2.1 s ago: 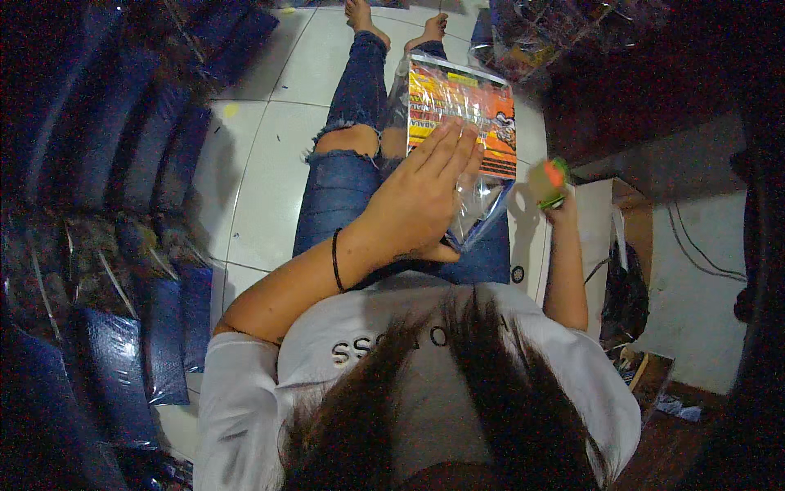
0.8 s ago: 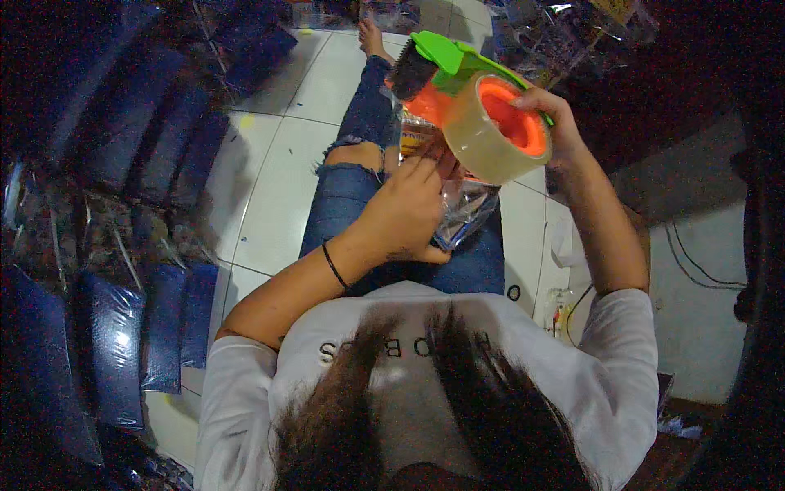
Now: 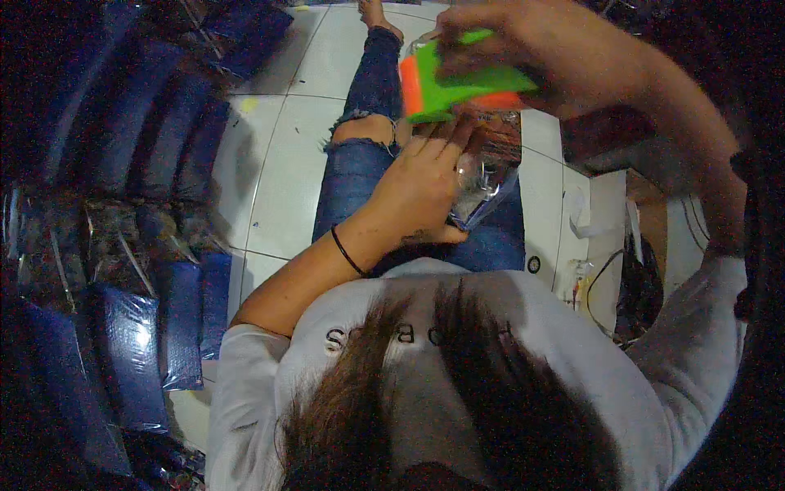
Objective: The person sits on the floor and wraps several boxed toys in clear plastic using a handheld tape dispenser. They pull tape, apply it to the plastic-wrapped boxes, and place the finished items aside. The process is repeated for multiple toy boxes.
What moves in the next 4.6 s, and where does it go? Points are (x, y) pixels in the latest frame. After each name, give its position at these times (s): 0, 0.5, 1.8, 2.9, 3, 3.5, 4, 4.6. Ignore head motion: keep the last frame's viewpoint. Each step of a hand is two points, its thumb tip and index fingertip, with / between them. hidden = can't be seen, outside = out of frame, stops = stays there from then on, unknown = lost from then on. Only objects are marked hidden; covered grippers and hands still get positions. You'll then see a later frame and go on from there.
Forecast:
orange toy truck with blue top in clear plastic: (478, 157) (457, 134) (443, 113) (463, 111) (461, 113) (464, 113) (480, 140) (457, 122)
green and orange tape dispenser: (464, 80) hidden hidden (523, 182) (520, 184) (544, 43) (386, 86) (577, 154)
left hand: (455, 235)/(473, 142) (446, 242)/(471, 150) (423, 117)/(403, 80) (451, 192)/(480, 106) (452, 193)/(478, 111) (458, 179)/(477, 112) (460, 175)/(477, 114) (435, 177)/(463, 132)
right hand: (520, 98)/(464, 68) (551, 175)/(539, 158) (510, 26)/(463, 35) (529, 184)/(541, 162) (522, 198)/(532, 176) (563, 55)/(579, 10) (430, 84)/(403, 66) (601, 184)/(581, 148)

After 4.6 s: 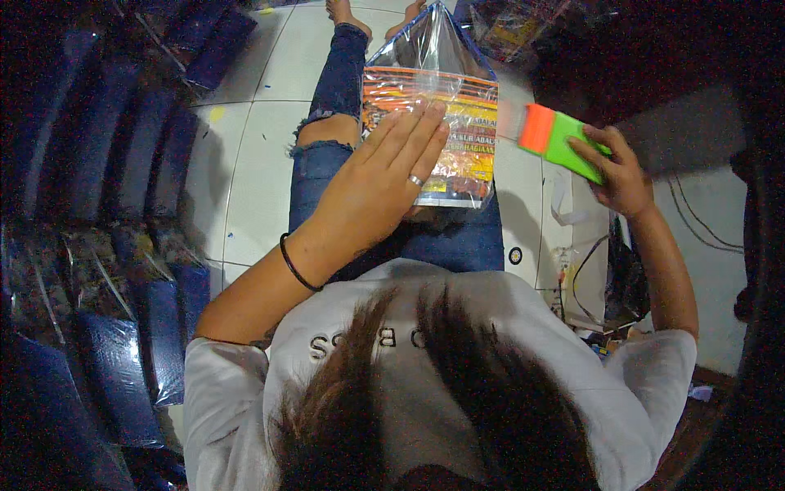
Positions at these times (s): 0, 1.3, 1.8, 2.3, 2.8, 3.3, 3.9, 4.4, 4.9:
orange toy truck with blue top in clear plastic: (432, 117) (414, 149) (335, 151) (337, 153) (334, 159) (335, 155) (328, 158) (323, 167) (331, 164)
green and orange tape dispenser: (562, 142) (514, 166) stops
left hand: (412, 176)/(439, 127) (370, 70)/(329, 46) (413, 221)/(431, 169) (311, 158)/(293, 136) (286, 168)/(281, 161) (298, 99)/(299, 102) (310, 92)/(320, 101) (317, 102)/(323, 102) (315, 101)/(314, 98)
right hand: (588, 170)/(565, 135) (450, 75)/(413, 83) (349, 72)/(337, 84) (349, 118)/(328, 93) (349, 101)/(340, 88) (333, 95)/(328, 81) (336, 101)/(328, 92) (338, 98)/(323, 91) (357, 111)/(343, 99)

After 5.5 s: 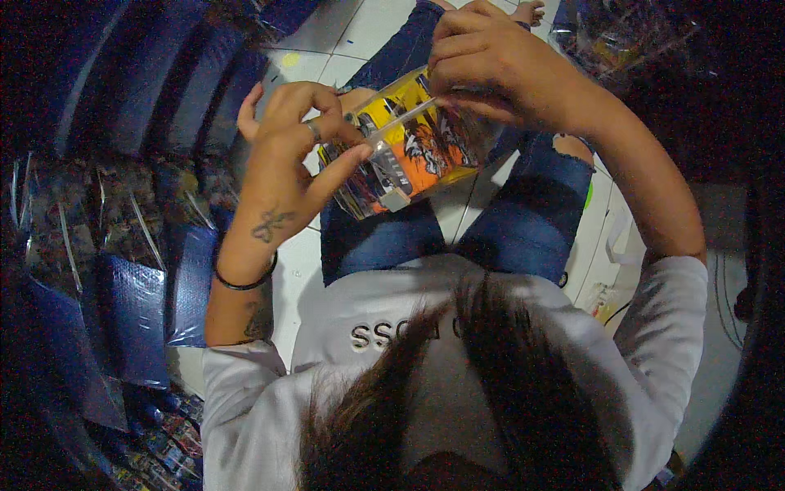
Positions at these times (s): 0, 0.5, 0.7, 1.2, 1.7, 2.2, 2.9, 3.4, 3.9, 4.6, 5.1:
orange toy truck with blue top in clear plastic: (411, 145) (416, 150) (432, 145) (413, 141) (421, 149) (439, 131) (437, 148) (407, 154) (430, 143) (408, 133) (433, 125)
left hand: (376, 136)/(362, 115) (418, 103)/(413, 91) (421, 109)/(413, 99) (379, 141)/(367, 133) (429, 99)/(428, 103) (418, 111)/(416, 97) (428, 129)/(415, 115) (418, 107)/(415, 113) (414, 136)/(409, 125) (371, 161)/(367, 154) (411, 140)/(407, 124)
right hand: (453, 101)/(439, 86) (448, 103)/(442, 93) (465, 89)/(458, 77) (449, 102)/(432, 92) (448, 92)/(441, 79) (501, 89)/(489, 69) (461, 124)/(445, 109) (462, 118)/(431, 97) (494, 102)/(481, 89) (417, 176)/(391, 152) (422, 186)/(414, 161)

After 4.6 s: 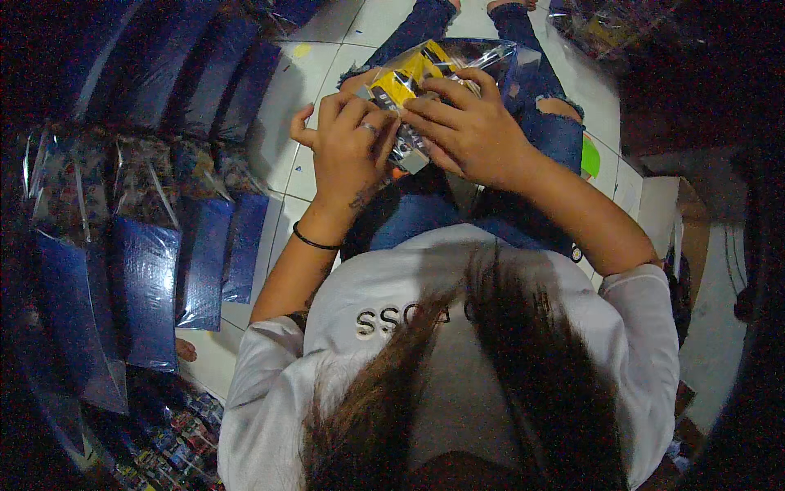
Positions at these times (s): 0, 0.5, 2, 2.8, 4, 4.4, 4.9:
orange toy truck with blue top in clear plastic: (423, 98) (481, 85) (388, 133) (457, 193) (546, 36) (560, 55) outside
green and orange tape dispenser: (589, 157) (589, 157) (386, 39) (479, 202) (611, 183) stops
left hand: (389, 127)/(385, 120) (427, 105)/(422, 89) (444, 173)/(444, 133) (438, 148)/(435, 106) (417, 24)/outside (487, 123)/(439, 64) outside
right hand: (435, 141)/(408, 116) (440, 149)/(431, 125) (375, 20)/(376, 8) (483, 208)/(482, 174) (561, 61)/(537, 50) (584, 25)/(561, 28) outside

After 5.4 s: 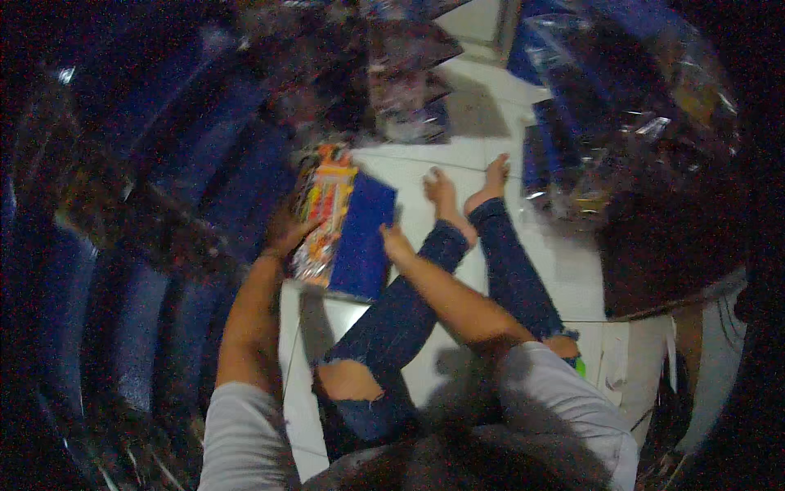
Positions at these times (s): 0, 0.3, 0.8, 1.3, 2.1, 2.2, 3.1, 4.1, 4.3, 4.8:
orange toy truck with blue top in clear plastic: (341, 227) (340, 235) (327, 411) stops
blue and yellow Sonic toy truck in clear plastic: (638, 61) (638, 61) (645, 42) (686, 332) (429, 428) (428, 412) outside (601, 467) (558, 458) (446, 400)
left hand: (322, 222)/(300, 194) (335, 226)/(303, 192) (353, 384)/(301, 350) (490, 306)/(518, 299) (300, 485)/(278, 432) (303, 477)/(277, 427) outside/(214, 487) outside outside/(534, 430) (288, 366)/(325, 351)
right hand: (378, 223)/(386, 225) (641, 149)/(670, 129) unknown

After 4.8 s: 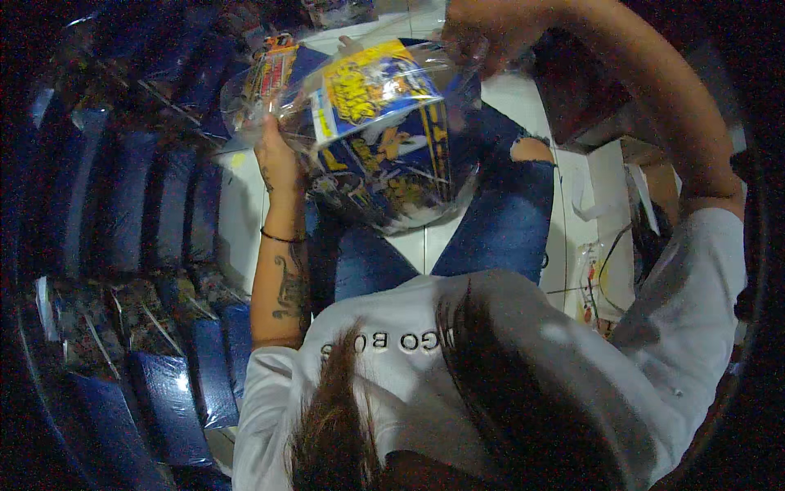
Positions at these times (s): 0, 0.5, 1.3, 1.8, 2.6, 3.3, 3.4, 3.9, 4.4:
blue and yellow Sonic toy truck in clear plastic: (383, 133) (350, 134) (421, 96) (494, 118) (386, 181) (398, 173) (401, 174) (453, 78) (466, 119)
left hand: (265, 111)/(291, 115) (230, 152)/(253, 142) (331, 78)/(350, 54) (361, 190)/(314, 124) (165, 157)/(186, 160) (164, 149)/(177, 146) (161, 155)/(178, 152) (184, 155)/(187, 153) (427, 95)/(400, 58)
right hand: (448, 64)/(450, 47) (456, 113)/(439, 122) (461, 103)/(480, 58) (657, 59)/(641, 48) (569, 152)/(529, 80) (570, 129)/(532, 61) (610, 103)/(556, 62) unknown

